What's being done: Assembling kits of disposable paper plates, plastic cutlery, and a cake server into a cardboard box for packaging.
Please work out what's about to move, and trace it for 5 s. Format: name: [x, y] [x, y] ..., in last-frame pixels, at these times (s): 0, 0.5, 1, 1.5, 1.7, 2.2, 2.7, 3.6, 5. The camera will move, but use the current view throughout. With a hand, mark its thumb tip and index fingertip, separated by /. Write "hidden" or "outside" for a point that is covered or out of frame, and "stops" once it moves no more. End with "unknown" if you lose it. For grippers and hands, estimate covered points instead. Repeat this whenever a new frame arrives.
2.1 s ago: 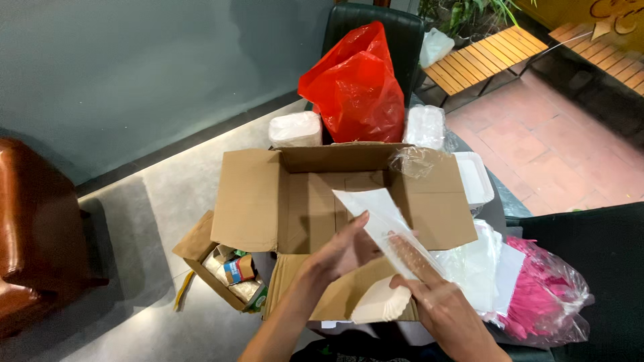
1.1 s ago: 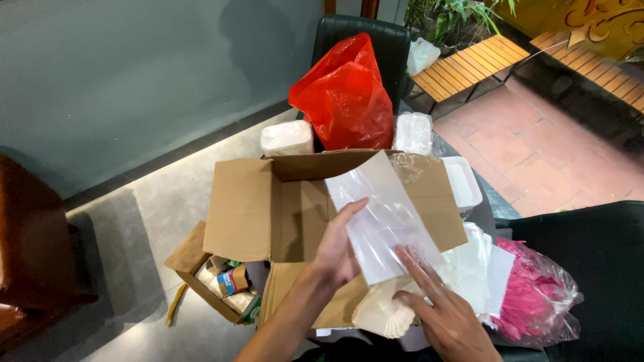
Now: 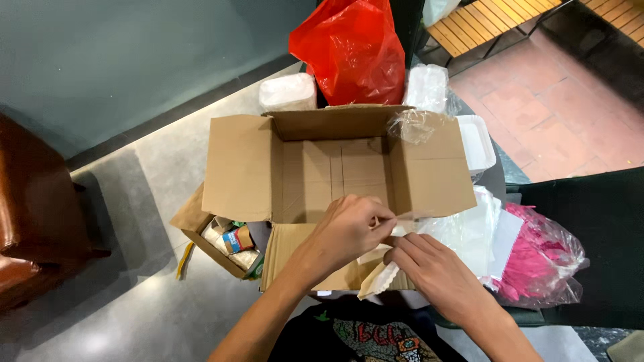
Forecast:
clear plastic sleeve with white paper insert: [387, 241] [384, 195] [379, 219] [379, 223] [379, 227] [395, 227] [400, 225] [405, 246] [440, 207]
small stack of white paper plates: [379, 280] [428, 259] [466, 267] [458, 264] [444, 259] [404, 233] [406, 230] [404, 247] [432, 209]
left hand: [392, 220]/[387, 234] [374, 199]/[368, 205] [408, 252]/[410, 243] [407, 275]/[414, 255] [402, 276]/[416, 256] [412, 281]/[426, 260] [425, 269]/[424, 255] [355, 201]/[350, 184] [391, 232]/[397, 230]
right hand: [402, 270]/[392, 266] [468, 272]/[448, 257] [495, 266]/[494, 257] [481, 271]/[483, 267] [468, 274]/[474, 266] [438, 264]/[436, 258] [437, 262]/[429, 265] [445, 233]/[429, 226] [492, 215]/[483, 227]

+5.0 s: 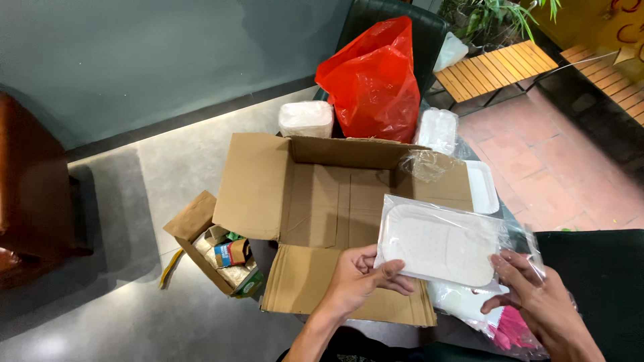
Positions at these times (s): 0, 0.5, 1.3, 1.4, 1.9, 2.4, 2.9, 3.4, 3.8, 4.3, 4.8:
clear plastic sleeve with white paper insert: [448, 244] [446, 254] [438, 247] [431, 247] [413, 250] [410, 259] [405, 269] stops
small stack of white paper plates: [440, 245] [438, 255] [428, 243] [425, 242] [410, 245] [403, 254] [399, 267] [403, 272] stops
left hand: [402, 264]/[405, 262] [401, 272]/[404, 274] [385, 232]/[392, 226] [387, 232]/[390, 221] [390, 235]/[390, 248] [377, 215]/[376, 209] [381, 229]/[380, 218] [380, 218]/[380, 214] [379, 221]/[379, 218] [375, 240]/[374, 229] [379, 254]/[380, 246]
right hand: [496, 258]/[486, 269] [479, 274]/[469, 267] [459, 280]/[452, 265] [449, 285]/[447, 268] [429, 288]/[426, 289] [431, 288]/[427, 285] [439, 292]/[440, 302] [443, 289]/[451, 302] [440, 289]/[453, 308] [450, 288]/[442, 286] [449, 288]/[439, 277]

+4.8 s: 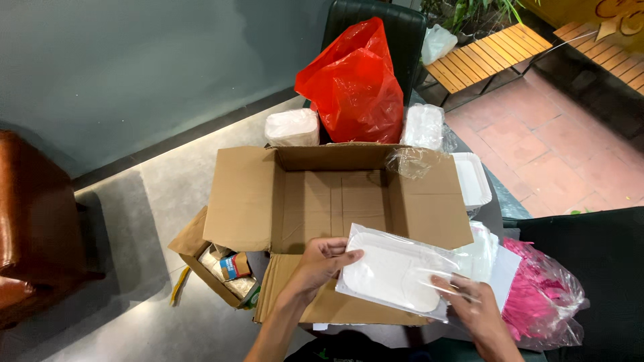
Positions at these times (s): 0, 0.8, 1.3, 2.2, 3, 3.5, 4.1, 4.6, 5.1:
clear plastic sleeve with white paper insert: [397, 273] [386, 250] [337, 215] [330, 218] stops
small stack of white paper plates: [394, 274] [384, 251] [335, 214] [327, 218] stops
clear bag of pink plastic cutlery: [543, 294] [543, 294] [543, 294] [543, 294] [543, 294] [536, 284] [531, 280] [539, 277] [541, 283]
left hand: [363, 257]/[365, 248] [351, 265]/[351, 232] [317, 212]/[317, 204] [356, 277]/[353, 252] [347, 281]/[352, 255] unknown
right hand: [440, 285]/[430, 275] [459, 269]/[440, 267] [472, 281]/[455, 276] [474, 296]/[436, 316] [548, 311]/[553, 299] [541, 311]/[536, 318] [541, 296]/[539, 300] [573, 329]/[571, 338] [558, 338]/[555, 343]

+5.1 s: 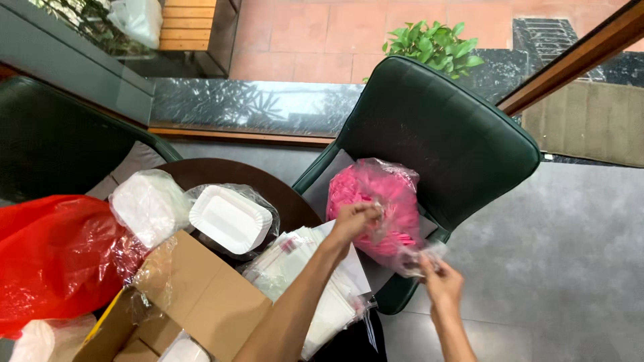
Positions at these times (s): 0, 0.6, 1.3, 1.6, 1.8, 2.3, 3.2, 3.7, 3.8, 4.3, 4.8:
bunch of pink plastic sporks: hidden hidden hidden hidden hidden hidden [445, 223] [387, 284] [361, 299] outside [180, 359]
left hand: [381, 214]/[384, 213] [410, 165]/[416, 145] [357, 314]/[363, 303] [340, 313]/[347, 307] [335, 312]/[342, 304] [315, 317]/[324, 303] [324, 323]/[332, 314] [341, 342]/[343, 320] outside/[318, 348] outside outside
right hand: [419, 256]/[423, 254] [409, 284]/[418, 260] [407, 222]/[401, 217] [393, 217]/[394, 220] [421, 227]/[424, 219] [413, 202]/[412, 208] [446, 224]/[442, 224] [386, 289]/[377, 281] [360, 310]/[365, 284] outside outside/[194, 361]

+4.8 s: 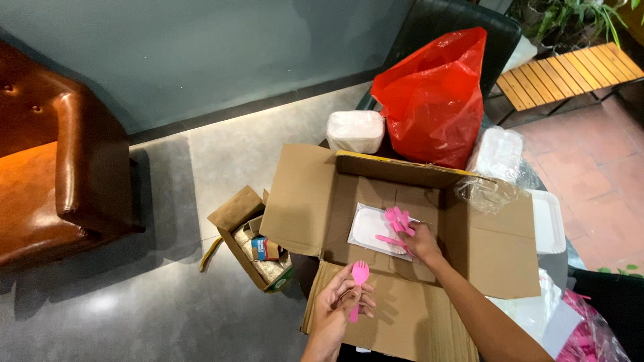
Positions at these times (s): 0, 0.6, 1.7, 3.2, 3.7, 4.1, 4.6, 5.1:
bunch of pink plastic sporks: [399, 226] [398, 240] [363, 250] [386, 300] [344, 287] [364, 270] [393, 279] [390, 283]
left hand: [359, 285]/[358, 264] [363, 272]/[370, 257] [368, 251]/[369, 235] [388, 299]/[392, 280] [345, 280]/[339, 252] [365, 269]/[355, 240] [392, 280]/[382, 249] [389, 290]/[380, 256]
right hand: [398, 232]/[399, 237] [420, 240]/[421, 235] [430, 298]/[438, 286] [398, 271]/[393, 262] [409, 240]/[417, 245] [409, 257]/[409, 252] [396, 291]/[395, 291] [394, 296]/[395, 284]

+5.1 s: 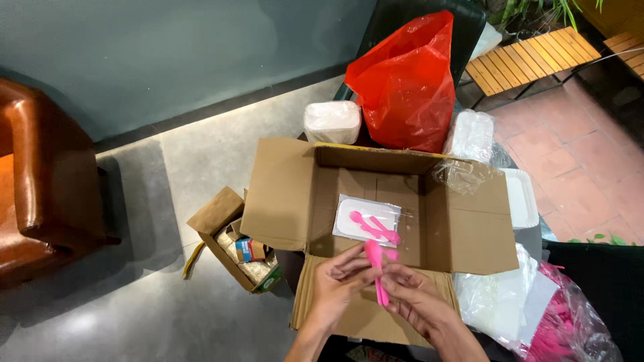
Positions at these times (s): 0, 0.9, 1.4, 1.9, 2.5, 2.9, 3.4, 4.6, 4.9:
bunch of pink plastic sporks: [377, 269] [323, 267] [350, 254] [336, 258] [333, 260] [356, 260] [341, 261] [354, 264] [361, 265]
left hand: [377, 276]/[366, 243] [321, 264]/[302, 237] [346, 254]/[331, 226] [332, 257]/[320, 231] [330, 258]/[319, 232] [351, 256]/[347, 229] [339, 259]/[334, 232] [354, 261]/[350, 224] [362, 266]/[359, 227]
right hand: [382, 282]/[382, 270] [374, 230]/[375, 235] [371, 272]/[369, 264] [377, 244]/[375, 246] [368, 241]/[381, 240] [374, 256]/[371, 245] [386, 234]/[379, 228] [353, 243]/[347, 237] [362, 247]/[353, 237]

